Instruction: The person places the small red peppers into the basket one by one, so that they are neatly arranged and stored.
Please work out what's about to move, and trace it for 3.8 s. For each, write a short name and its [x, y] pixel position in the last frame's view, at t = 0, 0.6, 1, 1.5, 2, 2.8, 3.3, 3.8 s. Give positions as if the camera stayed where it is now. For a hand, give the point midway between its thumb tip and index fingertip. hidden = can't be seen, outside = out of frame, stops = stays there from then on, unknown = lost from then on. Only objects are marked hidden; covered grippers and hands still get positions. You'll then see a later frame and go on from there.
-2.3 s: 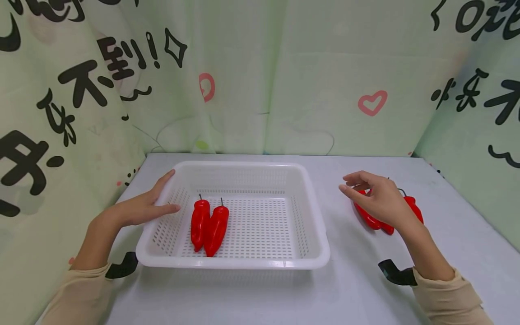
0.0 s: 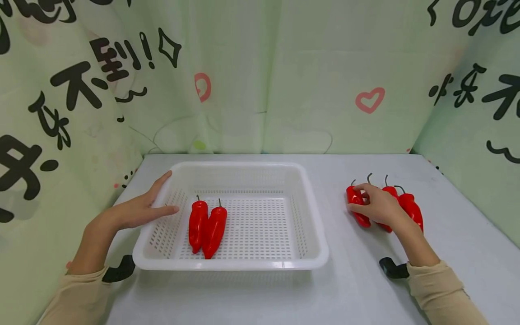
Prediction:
small red pepper: [357, 205] [352, 205] [352, 204] [353, 203] [354, 197] [349, 188] [344, 179] [337, 169]
right hand: [357, 198] [352, 198] [353, 199] [354, 196] [355, 190] [350, 181] [345, 172] [338, 160]

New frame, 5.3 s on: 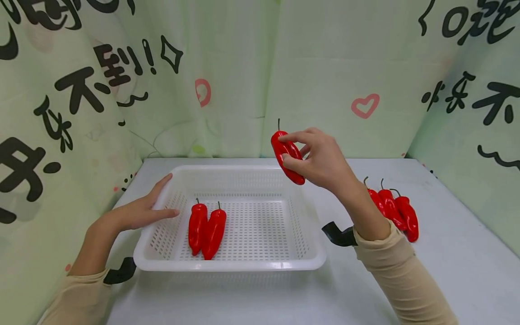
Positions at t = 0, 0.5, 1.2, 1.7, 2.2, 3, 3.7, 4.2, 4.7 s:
small red pepper: [288, 158] [268, 164] [248, 179] [244, 192] [244, 201] [232, 234] stops
right hand: [290, 150] [271, 157] [251, 173] [248, 187] [247, 193] [247, 186] [257, 174] [268, 171] [286, 170]

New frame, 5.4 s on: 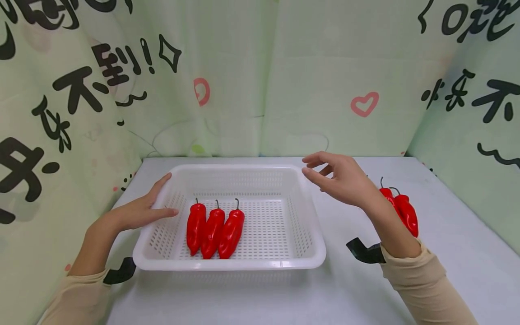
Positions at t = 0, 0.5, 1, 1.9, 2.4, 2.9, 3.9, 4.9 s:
small red pepper: [375, 210] [375, 210] [375, 210] [375, 210] [375, 210] [375, 210] [374, 208] [363, 206]
right hand: [310, 169] [328, 167] [342, 170] [357, 177] [361, 184] [364, 192] [371, 200] [365, 204]

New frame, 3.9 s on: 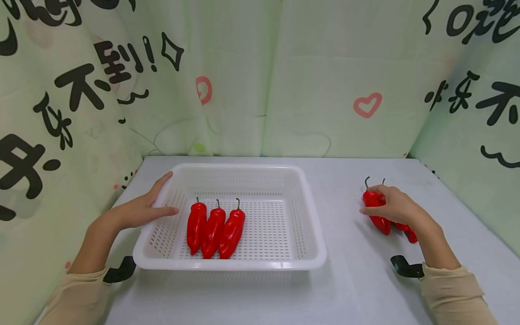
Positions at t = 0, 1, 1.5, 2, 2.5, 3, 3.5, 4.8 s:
small red pepper: [376, 210] [365, 208] [365, 209] [365, 207] [363, 200] [360, 195] [354, 190] [331, 182]
right hand: [372, 201] [367, 205] [365, 206] [366, 204] [365, 198] [362, 194] [355, 188] [334, 182]

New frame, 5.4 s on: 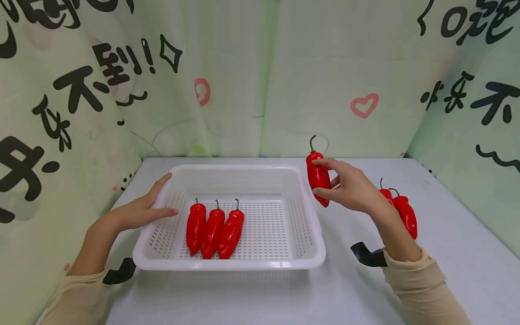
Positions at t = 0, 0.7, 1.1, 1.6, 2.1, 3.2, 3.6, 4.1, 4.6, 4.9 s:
small red pepper: [318, 178] [300, 175] [287, 173] [279, 171] [269, 171] [255, 197] [251, 204] [250, 211] [256, 234] [256, 234]
right hand: [321, 178] [303, 176] [291, 175] [283, 172] [271, 172] [257, 197] [252, 204] [251, 213] [253, 223] [254, 224]

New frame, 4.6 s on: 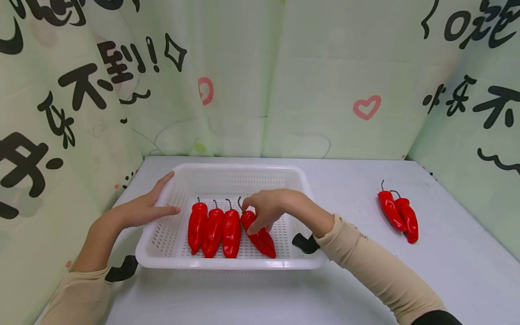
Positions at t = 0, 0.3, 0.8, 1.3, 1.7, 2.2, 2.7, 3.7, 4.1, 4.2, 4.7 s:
right hand: [254, 223] [256, 224] [252, 206] [259, 191] [273, 184] [287, 183] [298, 182] [324, 187] [334, 187] [337, 187] [346, 188]

